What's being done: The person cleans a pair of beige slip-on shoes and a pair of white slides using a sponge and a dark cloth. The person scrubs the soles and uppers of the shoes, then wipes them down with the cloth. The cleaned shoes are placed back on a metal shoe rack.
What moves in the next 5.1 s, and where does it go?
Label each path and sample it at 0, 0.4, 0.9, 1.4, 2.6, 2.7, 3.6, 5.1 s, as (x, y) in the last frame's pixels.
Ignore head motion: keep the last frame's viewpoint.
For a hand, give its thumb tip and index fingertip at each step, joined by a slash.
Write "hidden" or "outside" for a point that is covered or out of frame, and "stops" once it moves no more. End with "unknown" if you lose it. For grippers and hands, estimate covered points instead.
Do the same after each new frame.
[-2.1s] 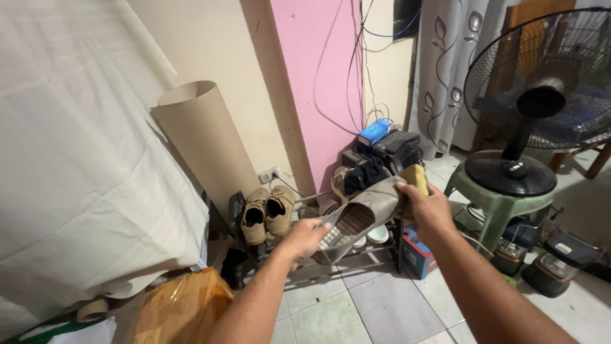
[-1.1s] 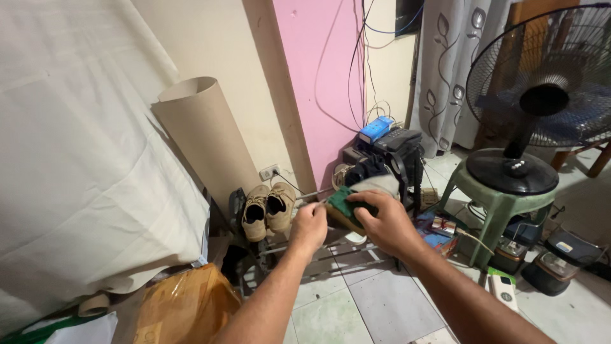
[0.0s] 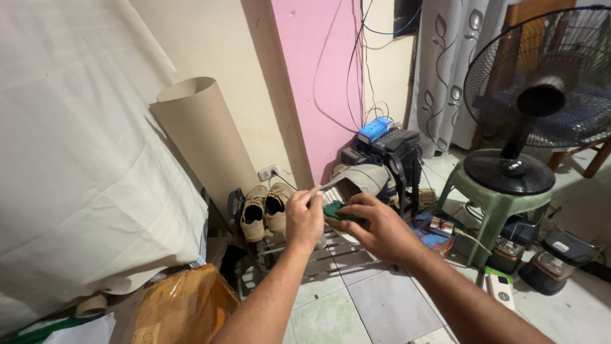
gray-beige slip-on shoe: (347, 188) (351, 190) (366, 186) (360, 188) (360, 198) (350, 201) (354, 212) (324, 222)
green and yellow sponge: (339, 214) (343, 215) (350, 192) (343, 205) (370, 245) (371, 244) (389, 237) (402, 241)
left hand: (319, 192)/(319, 187) (323, 195)/(322, 189) (326, 199)/(331, 203) (325, 198)/(329, 202) (343, 225)/(342, 215) (339, 226)/(341, 220) (312, 234)/(317, 214) (314, 214)/(316, 213)
right hand: (343, 225)/(341, 212) (351, 224)/(348, 212) (358, 199)/(362, 189) (347, 217)/(347, 204) (367, 208)/(370, 224) (369, 206)/(368, 213) (390, 211)/(392, 191) (404, 249)/(410, 232)

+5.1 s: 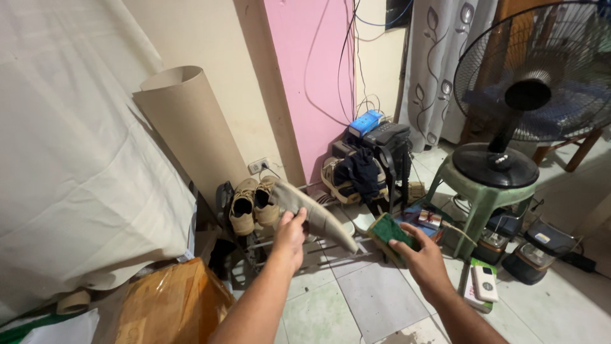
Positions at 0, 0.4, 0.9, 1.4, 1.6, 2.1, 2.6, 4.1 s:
gray-beige slip-on shoe: (314, 216) (313, 227) (299, 221) (288, 217) (286, 220) (282, 223) (281, 223) (270, 223)
green and yellow sponge: (391, 236) (375, 224) (351, 201) (328, 194) (310, 202) (302, 204) (305, 209) (323, 183)
left hand: (304, 208)/(306, 207) (306, 223)/(310, 223) (301, 222)/(306, 223) (293, 222)/(295, 224) (290, 224)/(292, 230) (286, 226)/(288, 234) (284, 229)/(285, 237) (272, 226)/(277, 229)
right hand: (393, 245)/(400, 227) (378, 223)/(386, 223) (352, 207)/(361, 201) (332, 202)/(330, 191) (315, 214)/(310, 203) (308, 217)/(302, 211) (312, 222)/(308, 211) (322, 189)/(328, 186)

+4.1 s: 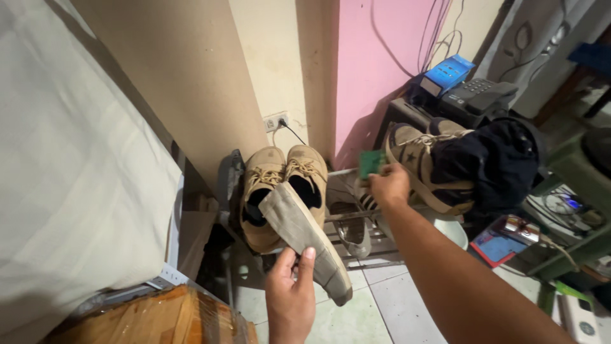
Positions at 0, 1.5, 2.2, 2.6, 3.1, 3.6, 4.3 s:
gray-beige slip-on shoe: (305, 241) (356, 280) (342, 277) (371, 251) (361, 248) (370, 249) (417, 269)
green and yellow sponge: (371, 164) (323, 192) (283, 190) stops
dark navy cloth: (489, 166) (489, 166) (489, 166) (478, 153) (495, 152) (544, 247) (490, 294)
left hand: (312, 249)/(318, 251) (350, 267)/(348, 272) (336, 264)/(349, 263) (347, 254)/(361, 250) (346, 252)/(353, 246) (354, 253)/(365, 244) (435, 279)/(439, 273)
right hand: (369, 175)/(377, 169) (346, 192)/(339, 179) (329, 181)/(334, 165) (461, 159)/(524, 121) (502, 138)/(529, 118) (600, 230)/(597, 197) (503, 284)/(516, 252)

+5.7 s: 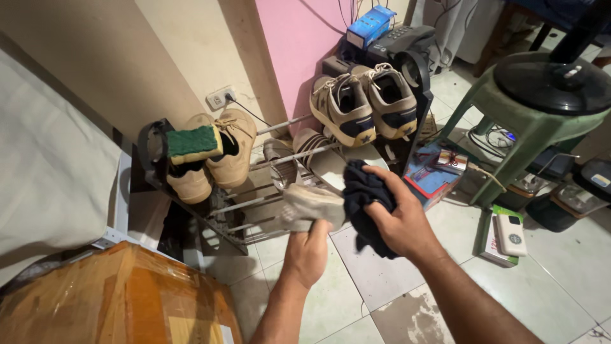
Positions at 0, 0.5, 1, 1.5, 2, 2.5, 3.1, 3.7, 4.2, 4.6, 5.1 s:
gray-beige slip-on shoe: (318, 206) (310, 199) (323, 201) (312, 196) (308, 205) (316, 215) (313, 202) (318, 204) (320, 219) (316, 217) (314, 210)
dark navy cloth: (368, 205) (364, 208) (378, 207) (385, 215) (357, 206) (368, 203) (343, 209) (354, 212) (361, 216) (366, 216) (383, 209)
left hand: (324, 222)/(333, 207) (310, 215)/(309, 202) (282, 194)/(299, 179) (262, 200)/(279, 178) (268, 204)/(284, 185) (309, 205)/(315, 199) (322, 206)/(329, 199) (325, 208)/(331, 209) (304, 207)/(302, 213) (289, 208)/(294, 200) (270, 209)/(270, 208)
right hand: (369, 205)/(365, 169) (364, 213)/(361, 174) (375, 205)/(377, 170) (377, 202)/(377, 179) (364, 211)/(356, 175) (374, 207)/(369, 173) (362, 228)/(345, 193) (368, 218)/(353, 188) (373, 216)/(359, 186) (371, 211)/(365, 187) (384, 200)/(384, 176)

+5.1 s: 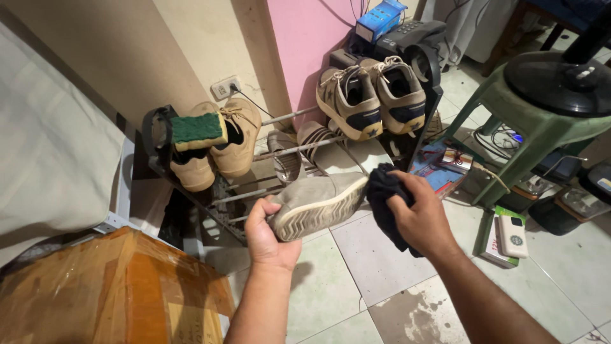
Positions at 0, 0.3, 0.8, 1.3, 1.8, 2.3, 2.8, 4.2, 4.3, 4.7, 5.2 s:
gray-beige slip-on shoe: (319, 204) (316, 207) (316, 201) (335, 200) (342, 221) (344, 220) (333, 221) (310, 199) (307, 199) (316, 211) (320, 205)
dark navy cloth: (389, 205) (362, 208) (392, 207) (385, 232) (376, 229) (366, 201) (356, 207) (354, 209) (352, 211) (352, 207) (373, 203)
left hand: (274, 202)/(274, 201) (281, 203)/(281, 200) (262, 203)/(271, 195) (290, 214)/(301, 181) (355, 203)/(334, 179) (337, 197)/(346, 198) (317, 193)/(322, 187) (301, 203)/(303, 183) (304, 202)/(305, 183) (310, 208)/(313, 191) (296, 208)/(302, 193)
right hand: (390, 197)/(391, 172) (364, 212)/(360, 181) (395, 194)/(398, 173) (390, 204)/(370, 187) (371, 208)/(366, 184) (377, 210)/(371, 173) (363, 226)/(347, 195) (357, 216)/(358, 179) (359, 217)/(356, 188) (363, 214)/(357, 181) (377, 198)/(378, 172)

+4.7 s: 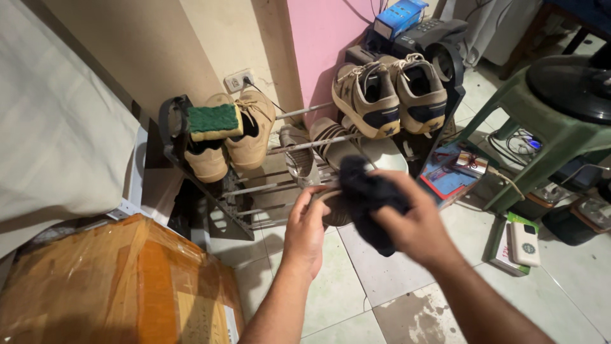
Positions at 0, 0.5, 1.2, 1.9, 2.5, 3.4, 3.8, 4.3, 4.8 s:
gray-beige slip-on shoe: (331, 205) (335, 200) (340, 191) (313, 172) (327, 200) (324, 177) (311, 181) (334, 195) (340, 218)
dark navy cloth: (369, 203) (390, 200) (406, 189) (426, 209) (427, 222) (393, 255) (401, 233) (387, 223) (384, 193)
left hand: (325, 202)/(329, 186) (312, 201)/(318, 187) (300, 197)/(305, 181) (255, 197)/(272, 184) (263, 198)/(275, 179) (308, 173)/(294, 158) (292, 170)/(283, 166) (333, 193)/(333, 177) (341, 210)/(343, 198)
right hand: (380, 211)/(377, 177) (395, 195)/(397, 169) (405, 190)/(412, 160) (435, 184)/(421, 180) (439, 191)/(406, 202) (397, 227)/(374, 195) (419, 219)/(395, 197) (395, 211)/(383, 186) (394, 209)/(383, 176)

